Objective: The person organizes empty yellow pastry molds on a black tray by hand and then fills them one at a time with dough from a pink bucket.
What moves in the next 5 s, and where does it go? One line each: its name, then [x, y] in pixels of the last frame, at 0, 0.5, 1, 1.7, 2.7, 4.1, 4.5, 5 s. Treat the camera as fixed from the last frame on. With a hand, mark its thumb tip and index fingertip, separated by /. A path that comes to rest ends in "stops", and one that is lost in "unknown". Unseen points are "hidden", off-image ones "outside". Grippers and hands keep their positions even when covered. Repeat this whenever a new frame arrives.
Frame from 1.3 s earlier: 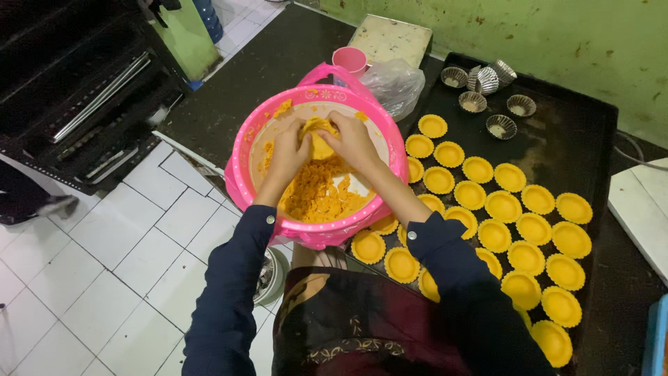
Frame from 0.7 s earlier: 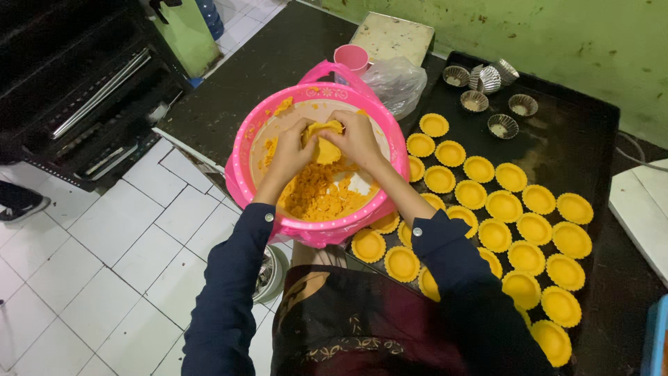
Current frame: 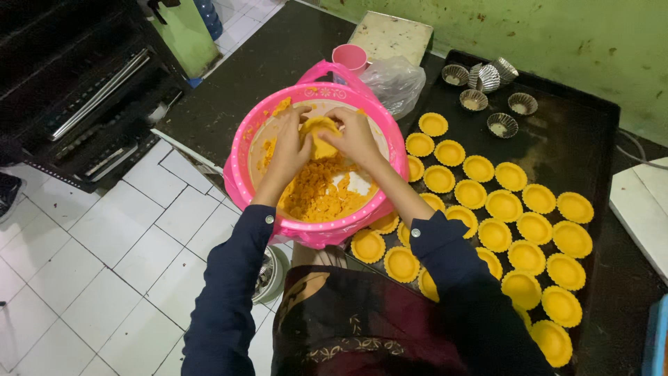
fluted tart mold lined with yellow dough: [320, 138] [322, 141] [322, 142] [322, 138] [325, 145] [313, 152] [318, 169] [310, 150]
left hand: [308, 139]/[311, 111] [313, 138]/[313, 102] [314, 136]/[314, 104] [313, 143]/[312, 105] [314, 144]/[313, 107] [317, 152]/[318, 149] [320, 166]/[319, 167] [310, 127]/[313, 133]
right hand: [316, 136]/[322, 123] [315, 140]/[325, 126] [316, 140]/[324, 129] [315, 135]/[321, 120] [316, 143]/[319, 131] [316, 148]/[311, 115] [315, 153]/[310, 137] [324, 127]/[319, 128]

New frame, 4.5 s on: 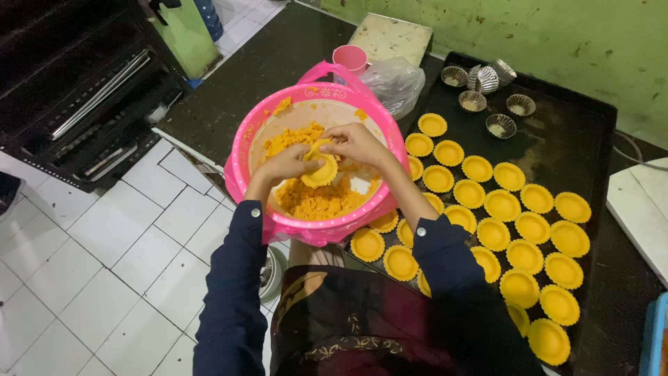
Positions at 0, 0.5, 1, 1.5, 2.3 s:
fluted tart mold lined with yellow dough: [319, 168] [312, 150] [309, 138] [312, 143] [317, 147]
left hand: [321, 166]/[320, 167] [312, 126]/[315, 133] [296, 116]/[314, 126] [304, 121]/[311, 129] [316, 127]/[323, 143]
right hand: [317, 152]/[313, 137] [326, 127]/[321, 128] [315, 145]/[317, 125] [334, 114]/[326, 133] [325, 128]/[329, 142]

